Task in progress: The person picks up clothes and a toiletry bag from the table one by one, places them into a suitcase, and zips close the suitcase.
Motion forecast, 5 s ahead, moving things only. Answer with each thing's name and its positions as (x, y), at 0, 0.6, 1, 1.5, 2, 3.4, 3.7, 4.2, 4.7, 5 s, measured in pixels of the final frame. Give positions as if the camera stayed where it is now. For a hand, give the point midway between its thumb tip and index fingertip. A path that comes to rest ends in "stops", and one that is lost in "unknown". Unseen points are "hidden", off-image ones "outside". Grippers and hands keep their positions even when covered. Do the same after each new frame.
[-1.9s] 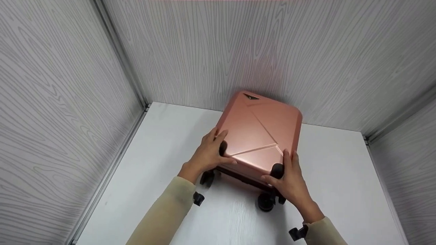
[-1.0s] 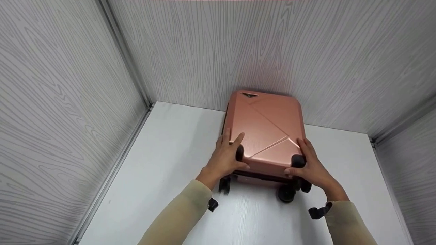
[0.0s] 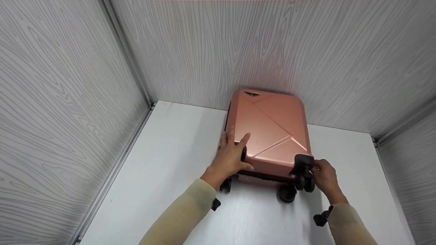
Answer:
right hand: (307, 163) (309, 170) (307, 168) (307, 168) (306, 169) (303, 172) (303, 173) (301, 175) (301, 184) (304, 182)

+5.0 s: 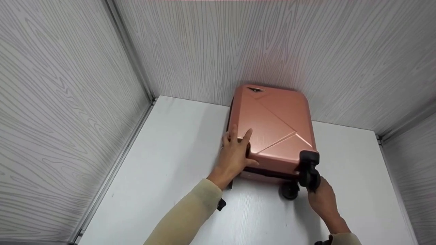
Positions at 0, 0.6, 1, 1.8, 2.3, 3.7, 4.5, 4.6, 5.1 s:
right hand: (306, 180) (304, 177) (300, 178) (283, 179) (280, 180) (269, 177) (256, 175) stops

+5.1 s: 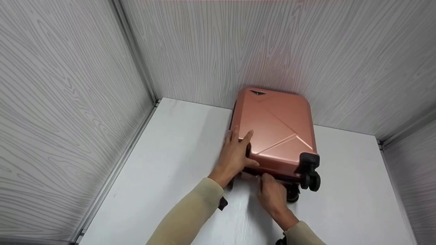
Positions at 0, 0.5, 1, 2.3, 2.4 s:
right hand: (257, 178) (249, 176) (246, 175) (288, 148) unknown

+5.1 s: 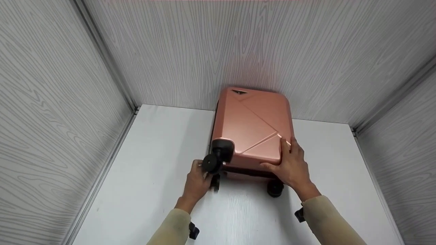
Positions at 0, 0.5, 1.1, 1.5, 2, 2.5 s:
left hand: (210, 165) (209, 166) (209, 167) (211, 163) (202, 155) unknown

